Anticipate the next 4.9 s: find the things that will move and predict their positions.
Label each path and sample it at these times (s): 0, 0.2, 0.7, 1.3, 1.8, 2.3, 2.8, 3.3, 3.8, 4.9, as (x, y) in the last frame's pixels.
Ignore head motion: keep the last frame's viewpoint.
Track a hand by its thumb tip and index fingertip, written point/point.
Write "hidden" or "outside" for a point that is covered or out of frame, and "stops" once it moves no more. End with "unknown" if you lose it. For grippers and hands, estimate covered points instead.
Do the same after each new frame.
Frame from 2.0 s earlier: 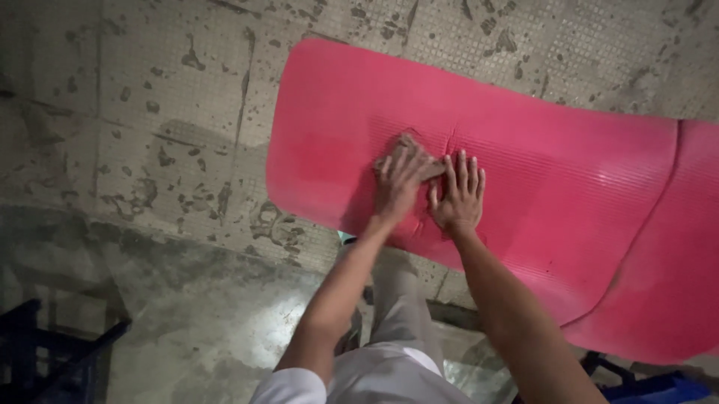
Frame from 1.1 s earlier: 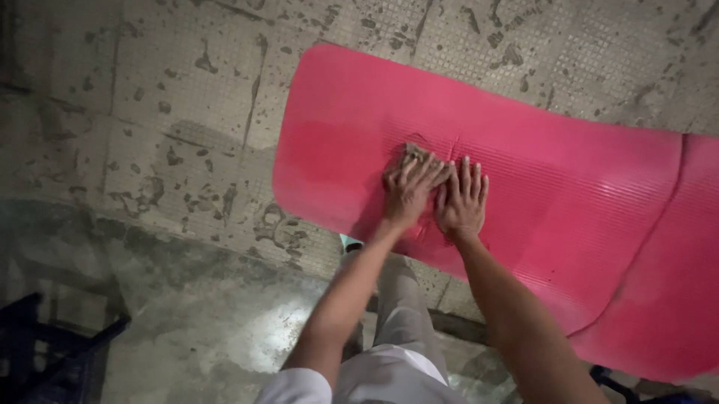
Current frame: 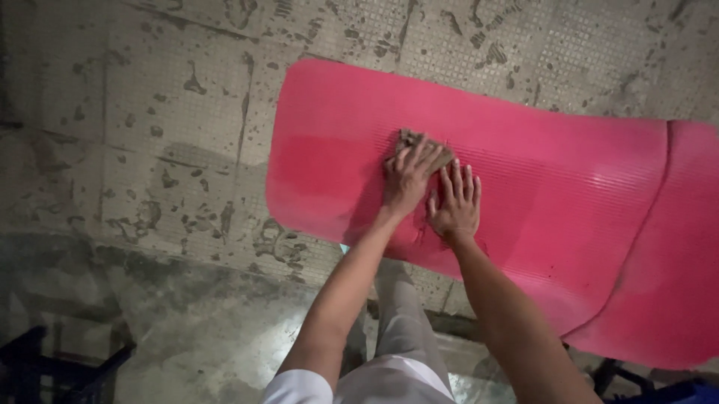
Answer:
small brown cleaning rag: (418, 154) (358, 146) (325, 136) (415, 177) (418, 177) (404, 158) (412, 159) (388, 122) (408, 122) (333, 117)
left hand: (422, 167)/(439, 145) (375, 147)/(383, 137) (337, 143)/(342, 115) (368, 162)/(352, 149) (364, 167)/(335, 151) (367, 167)/(338, 150) (373, 169)/(338, 150) (375, 176)/(338, 149) (369, 171)/(339, 155) (361, 162)/(323, 141)
right hand: (432, 195)/(443, 164) (433, 197)/(445, 167) (428, 196)/(440, 166) (434, 202)/(451, 167) (407, 202)/(425, 173) (404, 170)/(404, 145) (409, 163)/(400, 148) (392, 114)/(376, 117) (407, 125)/(392, 117) (330, 126)/(319, 118)

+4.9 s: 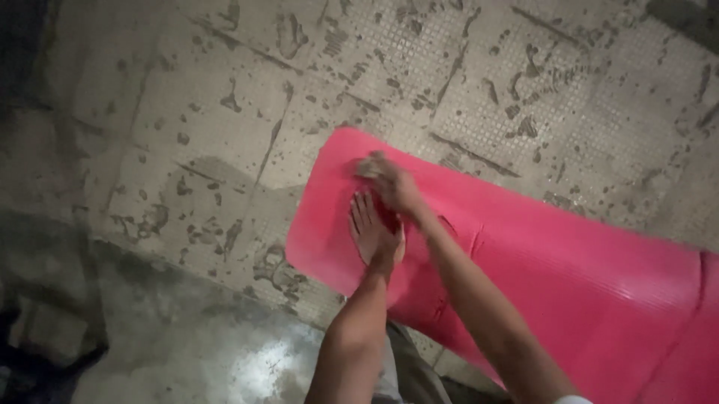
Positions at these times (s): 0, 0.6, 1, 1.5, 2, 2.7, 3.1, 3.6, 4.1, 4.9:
small brown cleaning rag: (373, 168) (374, 169) (478, 208) (326, 145) (440, 190) (447, 262) (465, 287) (581, 332) (640, 375) (670, 359)
left hand: (397, 216)/(362, 192) (390, 214)/(355, 192) (387, 212)/(355, 191) (384, 213)/(351, 192) (381, 209)/(350, 189) (388, 202)/(353, 181) (458, 284)/(456, 254) (511, 333)/(517, 303) (610, 389)/(626, 360) (710, 391)/outside
right hand: (371, 179)/(362, 171) (375, 180)/(359, 164) (475, 214)/(464, 200) (326, 147)/(330, 145) (439, 196)/(420, 186) (458, 280)/(456, 262) (462, 311)/(474, 292) (589, 363)/(601, 349) (634, 403)/(659, 394) (674, 389)/(701, 376)

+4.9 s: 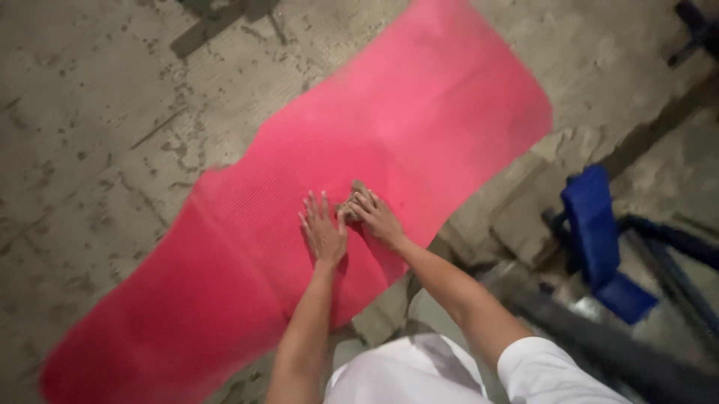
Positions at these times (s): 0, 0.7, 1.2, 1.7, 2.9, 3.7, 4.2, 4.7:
small brown cleaning rag: (355, 203) (468, 87) (382, 142) (464, 59) (397, 126) (423, 119) (430, 116) (430, 113)
left hand: (342, 210)/(322, 190) (377, 169)/(358, 148) (378, 170)/(359, 147) (378, 166)/(360, 143) (381, 159)/(364, 139) (381, 162)/(365, 143) (369, 164)/(352, 144) (360, 169)/(341, 156)
right hand: (365, 218)/(349, 201) (465, 106)/(462, 87) (387, 159)/(382, 143) (468, 73)/(465, 58) (399, 142)/(391, 121) (421, 130)/(415, 109) (439, 132)/(432, 111) (430, 131)/(425, 111)

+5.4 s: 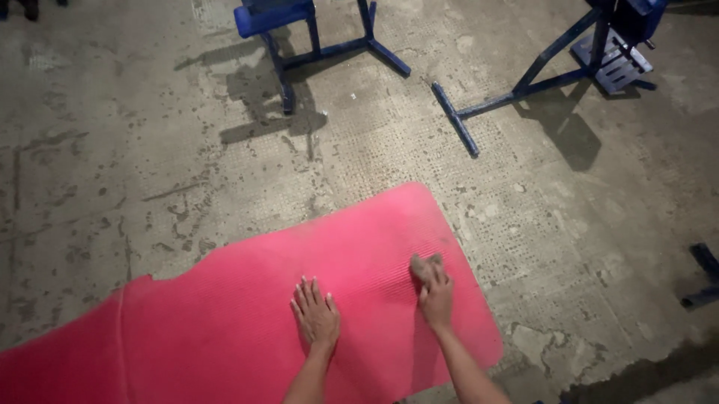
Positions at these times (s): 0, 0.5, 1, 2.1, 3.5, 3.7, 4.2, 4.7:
small brown cleaning rag: (426, 267) (337, 288) (413, 248) (446, 240) (276, 295) (262, 280) (255, 270) (243, 247)
left hand: (329, 295)/(311, 281) (330, 300)/(315, 282) (333, 298)/(318, 280) (336, 295)/(322, 276) (241, 283)/(235, 279) (241, 285)/(225, 272) stops
right hand: (423, 288)/(425, 265) (346, 281)/(335, 289) (409, 255)/(407, 244) (447, 253)/(448, 236) (279, 294)/(266, 266) (267, 283)/(264, 262) (250, 289)/(249, 266) (235, 255)/(238, 241)

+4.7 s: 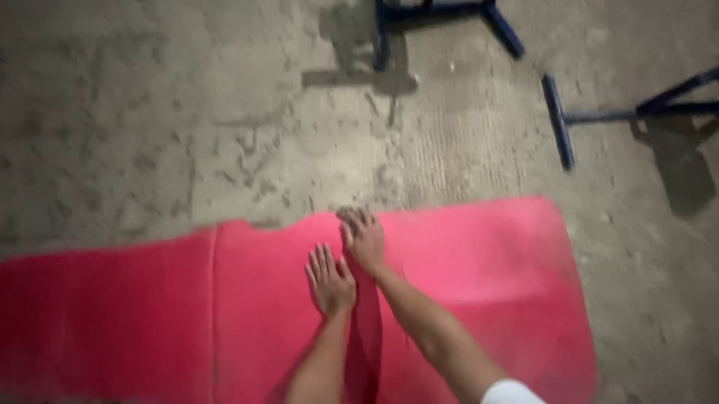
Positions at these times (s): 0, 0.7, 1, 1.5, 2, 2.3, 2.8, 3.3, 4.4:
small brown cleaning rag: (353, 218) (365, 218) (350, 238) (482, 255) (417, 244) (401, 249) (418, 243) (469, 251) (562, 296)
left hand: (342, 256)/(323, 241) (337, 254)/(317, 238) (331, 254)/(312, 237) (335, 254)/(315, 239) (385, 276)/(377, 250) (385, 277)/(376, 250) (380, 275)/(370, 248) (376, 271)/(366, 245) (475, 284)/(462, 264)
right hand: (344, 224)/(349, 209) (365, 219)/(360, 214) (358, 249)/(352, 236) (485, 266)/(483, 252) (417, 245)/(411, 254) (400, 259)/(390, 249) (417, 243)/(406, 239) (466, 262)/(458, 258) (560, 311)/(562, 292)

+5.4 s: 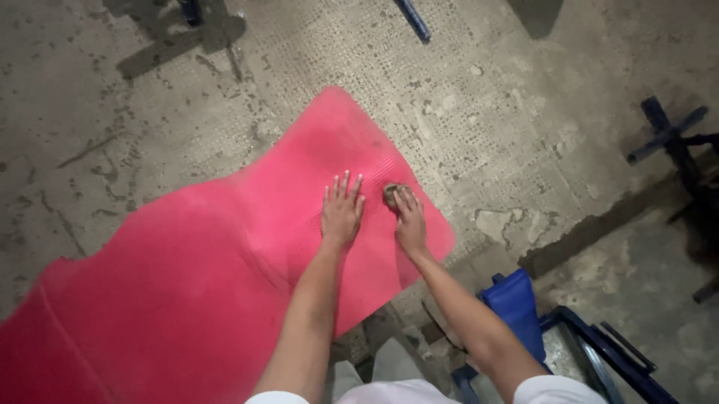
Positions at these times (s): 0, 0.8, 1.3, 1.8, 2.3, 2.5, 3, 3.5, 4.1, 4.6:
small brown cleaning rag: (394, 196) (425, 226) (402, 226) (352, 268) (347, 295) (332, 300) (325, 306) (295, 312) (257, 355) (319, 307)
left hand: (364, 198)/(359, 175) (395, 211)/(386, 202) (398, 223)/(398, 212) (375, 264)/(355, 250) (357, 292)/(342, 278) (334, 296)/(330, 286) (336, 306)/(322, 293) (306, 309)/(295, 301) (249, 357)/(254, 342) (334, 306)/(315, 299)
right hand: (401, 213)/(395, 191) (437, 218)/(439, 209) (435, 218)/(439, 208) (389, 257)/(385, 249) (373, 275)/(366, 269) (367, 281)/(362, 277) (342, 295)/(337, 289) (357, 291)/(352, 288) (375, 277)/(372, 274) (333, 298)/(322, 277)

